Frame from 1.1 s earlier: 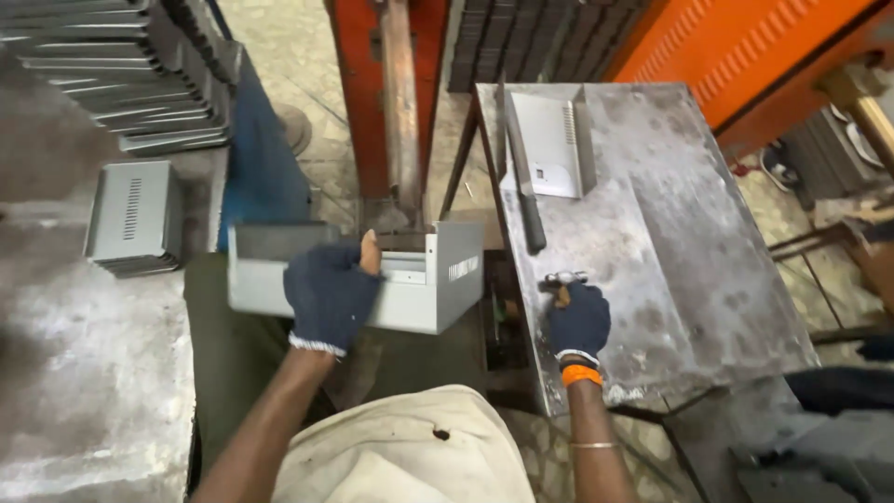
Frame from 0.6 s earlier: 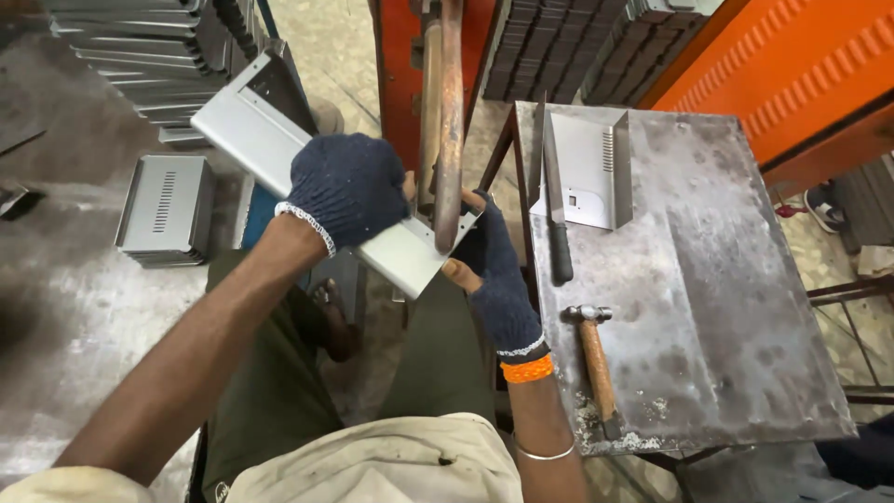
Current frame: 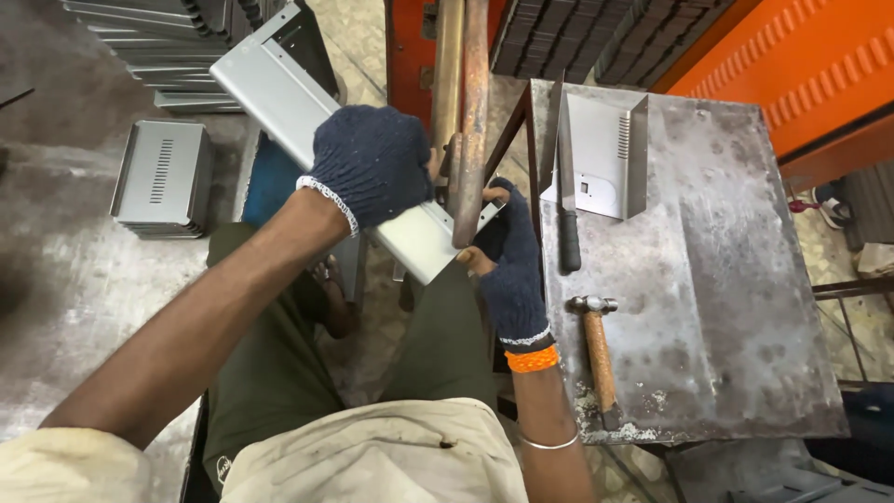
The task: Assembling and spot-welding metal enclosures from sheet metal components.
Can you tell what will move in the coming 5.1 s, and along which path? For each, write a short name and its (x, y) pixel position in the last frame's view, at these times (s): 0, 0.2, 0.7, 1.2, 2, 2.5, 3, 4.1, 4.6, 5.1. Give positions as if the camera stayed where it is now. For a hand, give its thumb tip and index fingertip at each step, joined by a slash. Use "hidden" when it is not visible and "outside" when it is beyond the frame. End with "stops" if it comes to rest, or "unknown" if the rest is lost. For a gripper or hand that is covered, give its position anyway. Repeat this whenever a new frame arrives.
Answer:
grey sheet metal enclosure: (356, 156) (355, 158) (336, 150) (332, 156) (319, 309) (371, 354) (390, 364) outside (870, 405) (846, 410)
ball-peen hammer with wooden handle: (599, 352) (599, 352) (599, 352) (599, 352) (588, 347) (565, 385) (534, 445) hidden (589, 363) (589, 363)
left hand: (416, 172)/(404, 172) (419, 174)/(406, 171) (428, 162)/(411, 158) (429, 161)/(418, 153) (405, 240)/(381, 257) (415, 262)/(402, 287) (425, 267)/(415, 291) outside/(761, 497) (647, 460)/(670, 429) (499, 365)/(478, 380)
right hand: (453, 248)/(488, 186) (447, 253)/(483, 195) (485, 216)/(492, 187) (485, 206)/(484, 187) (552, 279)/(588, 267) (570, 349)/(573, 341) (530, 396)/(529, 412) (887, 450)/(828, 470) (746, 357)/(749, 374) (568, 235)/(603, 208)

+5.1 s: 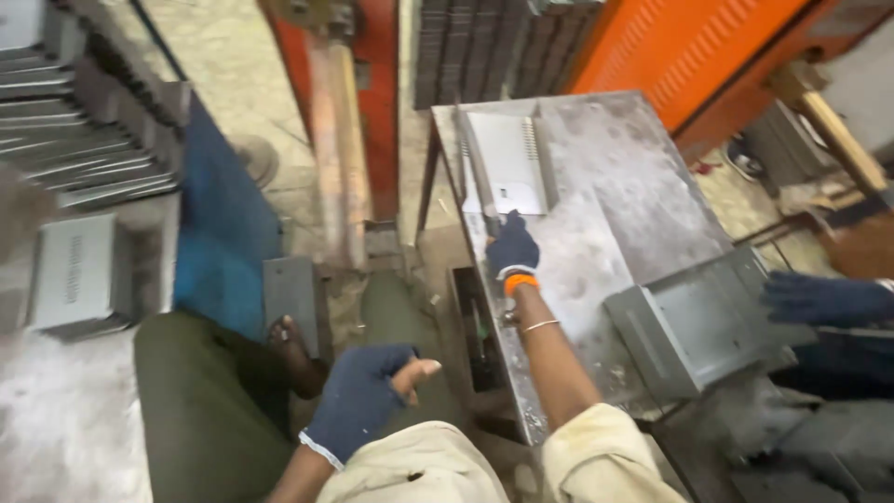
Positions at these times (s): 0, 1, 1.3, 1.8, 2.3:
flat file with black handle: (483, 189) (380, 288) (367, 291) (371, 336) (378, 336)
left hand: (425, 369)/(410, 389) (342, 175)/(353, 166) (325, 183)/(339, 159) (325, 205)/(355, 205) (348, 215)/(366, 232)
right hand: (490, 242)/(515, 211) (383, 395)/(394, 339) (366, 377)/(360, 345) (375, 391)/(346, 394) (377, 399)/(354, 416)

